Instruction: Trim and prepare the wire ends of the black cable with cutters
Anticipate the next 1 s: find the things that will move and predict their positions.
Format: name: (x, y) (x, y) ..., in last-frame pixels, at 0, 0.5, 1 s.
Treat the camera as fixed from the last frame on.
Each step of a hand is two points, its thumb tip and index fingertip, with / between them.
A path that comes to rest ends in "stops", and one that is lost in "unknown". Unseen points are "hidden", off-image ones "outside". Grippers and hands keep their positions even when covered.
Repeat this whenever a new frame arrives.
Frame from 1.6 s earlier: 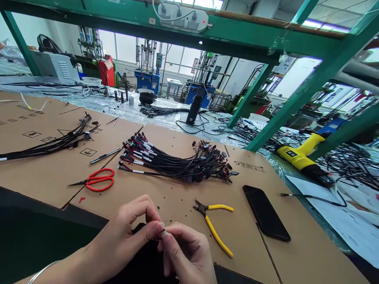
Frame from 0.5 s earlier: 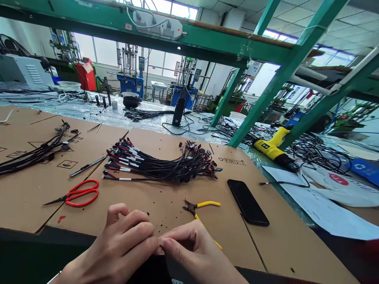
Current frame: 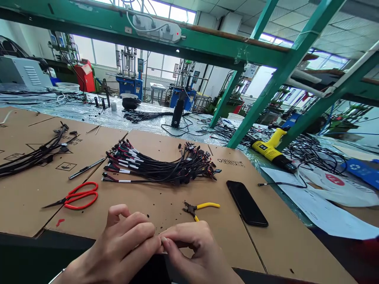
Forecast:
black cable with connector and colored wires: (161, 246) (157, 229) (165, 223)
left hand: (151, 237)/(156, 246) (147, 227)/(144, 217) (169, 224)/(155, 195)
right hand: (162, 240)/(148, 254) (171, 216)/(159, 232) (175, 220)/(171, 228)

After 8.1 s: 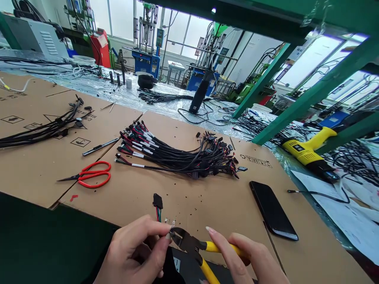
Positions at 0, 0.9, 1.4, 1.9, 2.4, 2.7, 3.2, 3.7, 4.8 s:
black cable with connector and colored wires: (160, 219) (160, 218) (170, 226) (195, 249) (186, 239) (176, 221) (177, 227) (176, 229) (183, 221)
left hand: (167, 236)/(175, 236) (168, 227)/(170, 236) (181, 238)/(180, 245) (202, 266)/(198, 266) (186, 251)/(183, 260) (173, 235)/(179, 237) (171, 241)/(186, 240) (175, 240)/(180, 247) (181, 234)/(187, 233)

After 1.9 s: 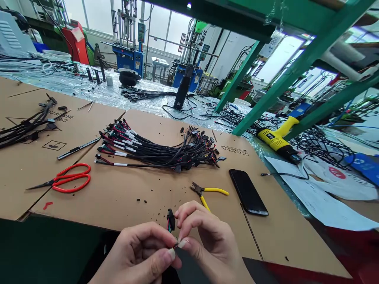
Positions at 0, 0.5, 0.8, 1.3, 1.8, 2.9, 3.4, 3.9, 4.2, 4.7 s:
black cable with connector and colored wires: (171, 231) (163, 225) (153, 209) (154, 214) (154, 216) (159, 208) (155, 208) (150, 205) (136, 196) (130, 215)
left hand: (177, 245)/(176, 247) (162, 234)/(162, 244) (152, 223)/(157, 224) (149, 228)/(161, 224) (152, 227)/(158, 232) (158, 220)/(164, 219) (159, 219)/(164, 226) (154, 218)/(163, 221) (145, 205)/(151, 204) (132, 210)/(132, 218)
right hand: (181, 235)/(181, 246) (168, 220)/(172, 228) (167, 224)/(157, 213) (171, 224)/(159, 216) (189, 213)/(180, 205) (164, 211)/(153, 223) (159, 209)/(159, 222) (161, 209)/(160, 225) (148, 228)/(136, 199) (147, 213)/(140, 215)

